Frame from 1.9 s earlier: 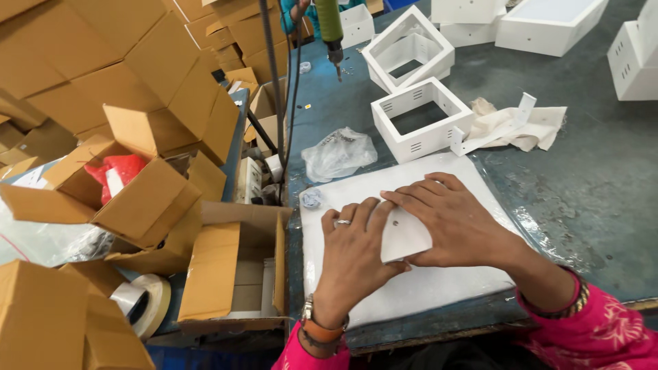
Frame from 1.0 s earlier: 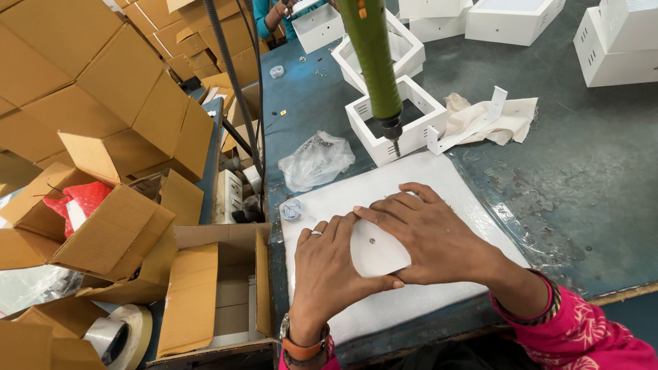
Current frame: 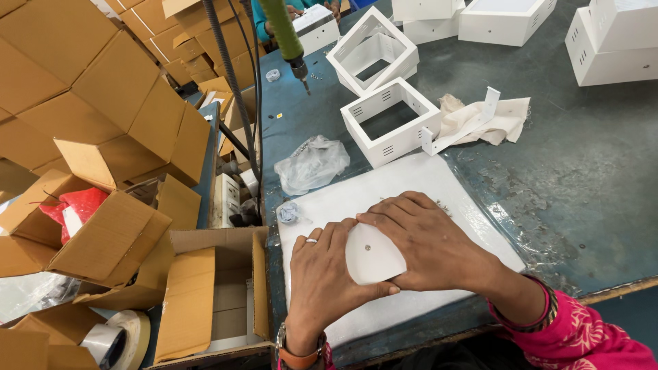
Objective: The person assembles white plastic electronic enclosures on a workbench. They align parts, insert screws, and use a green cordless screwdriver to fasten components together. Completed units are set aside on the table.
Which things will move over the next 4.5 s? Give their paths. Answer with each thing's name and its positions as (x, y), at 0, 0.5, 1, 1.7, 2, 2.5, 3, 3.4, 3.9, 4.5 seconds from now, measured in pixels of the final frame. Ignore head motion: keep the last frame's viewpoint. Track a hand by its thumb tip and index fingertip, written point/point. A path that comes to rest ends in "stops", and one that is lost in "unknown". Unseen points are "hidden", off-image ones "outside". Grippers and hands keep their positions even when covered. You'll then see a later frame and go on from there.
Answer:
assembled white square light enclosure: (371, 255) (373, 255) (372, 255) (371, 252) (387, 242) (417, 219) (381, 221) (384, 234) (385, 219) (388, 220)
green electric screwdriver: (283, 31) (283, 31) (283, 31) (283, 31) (283, 31) (283, 31) (283, 31) (315, 86) (363, 115) (330, 135)
left hand: (398, 298)/(352, 228) (400, 299)/(351, 228) (399, 299)/(353, 228) (397, 295)/(351, 226) (406, 283)/(371, 205) (290, 200)/(252, 154) (394, 262)/(353, 197) (400, 256)/(358, 203) (398, 255)/(355, 211) (399, 256)/(357, 216)
right hand: (379, 284)/(362, 214) (380, 280)/(363, 216) (381, 281)/(360, 214) (379, 275)/(357, 213) (406, 271)/(381, 206) (443, 249)/(438, 180) (355, 68)/(342, 21) (333, 14)/(303, 40) (470, 71)/(373, 83) (393, 120)/(339, 103)

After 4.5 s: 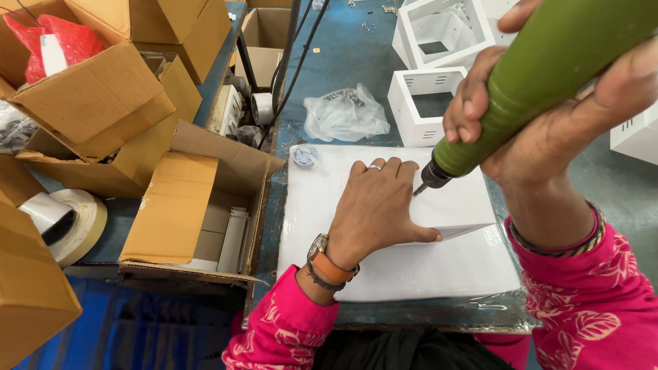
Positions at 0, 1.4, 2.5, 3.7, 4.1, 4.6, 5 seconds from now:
assembled white square light enclosure: (440, 203) (433, 215) (421, 240) (626, 267) (642, 256) outside outside
green electric screwdriver: (535, 82) (540, 11) outside stops
left hand: (436, 242)/(406, 187) (435, 259)/(410, 184) (412, 281)/(406, 204) (571, 201)/(570, 229) (551, 197)/(538, 202) (525, 184)/(536, 201) (517, 189)/(532, 208)
right hand: (645, 95)/(495, 57) (594, 18)/outside (593, 180)/(545, 143) outside outside outside (650, 241)/outside

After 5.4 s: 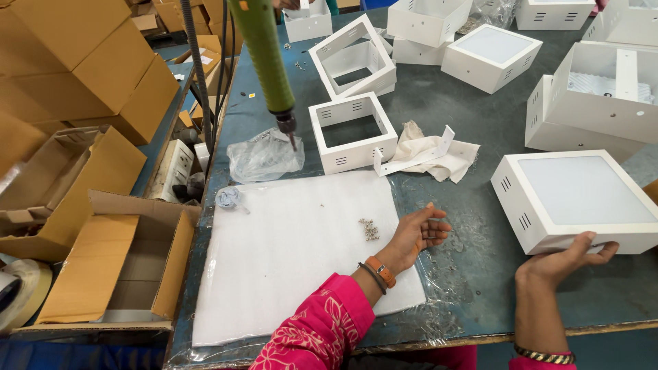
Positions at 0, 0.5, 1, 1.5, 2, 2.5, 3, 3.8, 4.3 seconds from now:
assembled white square light enclosure: (576, 200) (574, 201) (560, 200) (560, 192) (563, 177) (564, 174) (569, 169) (560, 181) (525, 170)
left hand: (429, 205)/(443, 217) (444, 221)/(448, 224) (510, 259)/(491, 211) (520, 242)/(506, 200) (504, 215)/(497, 196) (497, 213)/(488, 211) (488, 212)/(485, 199) (410, 236)/(412, 227) (358, 231)/(364, 224)
right hand: (589, 237)/(614, 239) (589, 240)/(613, 241) (572, 244)/(608, 238) (580, 245)/(599, 230) (591, 240)/(571, 214) (592, 241)/(565, 213) (565, 235)/(552, 210) (557, 222)/(541, 218) (551, 218)/(541, 203)

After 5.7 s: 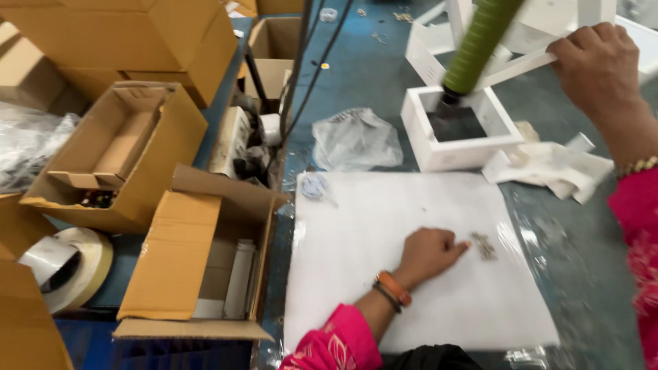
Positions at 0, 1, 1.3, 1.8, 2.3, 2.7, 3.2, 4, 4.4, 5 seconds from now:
white square housing frame: (535, 36) (483, 345) (421, 293) (413, 283) stops
left hand: (468, 245)/(448, 256) (394, 274)/(381, 233) (364, 244)/(351, 222) (364, 246)/(348, 217) (341, 176)/(358, 168) (334, 183)/(371, 188) (345, 188)/(375, 201) (369, 185)/(394, 195) (372, 191)/(394, 201) (370, 190)/(392, 199)
right hand: (563, 63)/(565, 59) (467, 314)/(468, 294) (492, 348)/(497, 294) (461, 347)/(472, 291) (536, 318)/(532, 255) (460, 188)/(444, 166) (455, 186)/(423, 190) (470, 187)/(424, 190) (466, 196)/(423, 205) (464, 199)/(425, 210)

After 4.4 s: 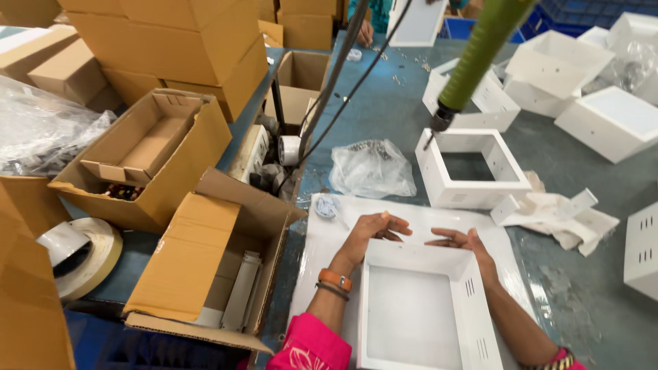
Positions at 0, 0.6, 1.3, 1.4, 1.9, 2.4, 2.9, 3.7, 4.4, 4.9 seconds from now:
white square housing frame: (471, 168) (471, 168) (471, 168) (471, 168) (471, 168) (471, 168) (471, 168) (474, 173) (526, 155) (537, 156)
left hand: (386, 211)/(405, 224) (384, 210)/(403, 221) (388, 213)/(405, 223) (389, 213)/(405, 224) (385, 214)/(404, 222) (380, 212)/(399, 225) (379, 209)/(397, 221) (377, 209)/(393, 217) (385, 214)/(401, 224) (383, 212)/(400, 222)
right hand: (474, 225)/(432, 231) (472, 228)/(433, 236) (473, 228)/(434, 236) (473, 228)/(434, 236) (477, 237)/(443, 239) (470, 237)/(440, 239) (462, 237)/(432, 240) (486, 204)/(482, 181) (556, 180)/(564, 163) (542, 186)/(543, 166)

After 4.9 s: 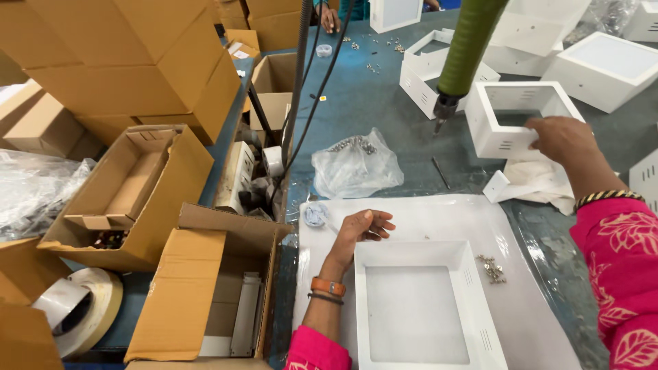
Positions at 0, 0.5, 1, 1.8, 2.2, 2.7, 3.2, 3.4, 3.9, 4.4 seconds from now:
white square LED panel: hidden hidden hidden (386, 34) (386, 34) (348, 80) (344, 81) (341, 101) (390, 144) (569, 231)
white square LED panel: hidden hidden hidden (341, 89) (341, 89) (341, 89) (341, 89) (338, 108) (370, 130) (400, 143)
left hand: (368, 213)/(389, 220) (368, 212)/(391, 217) (363, 212)/(386, 216) (361, 209)/(384, 215) (362, 207)/(387, 212) (345, 201)/(373, 203) (341, 208)/(369, 210) (345, 209)/(372, 212) (367, 211)/(387, 215) (362, 222)/(357, 209)
right hand: (531, 149)/(528, 129) (500, 150)/(498, 124) (440, 211)/(423, 212) (455, 186)/(434, 191) (396, 80)/(415, 73) (394, 76)/(421, 74) (389, 79)/(390, 79) (394, 96)/(394, 91) (447, 133)/(452, 133) (626, 195)/(610, 186)

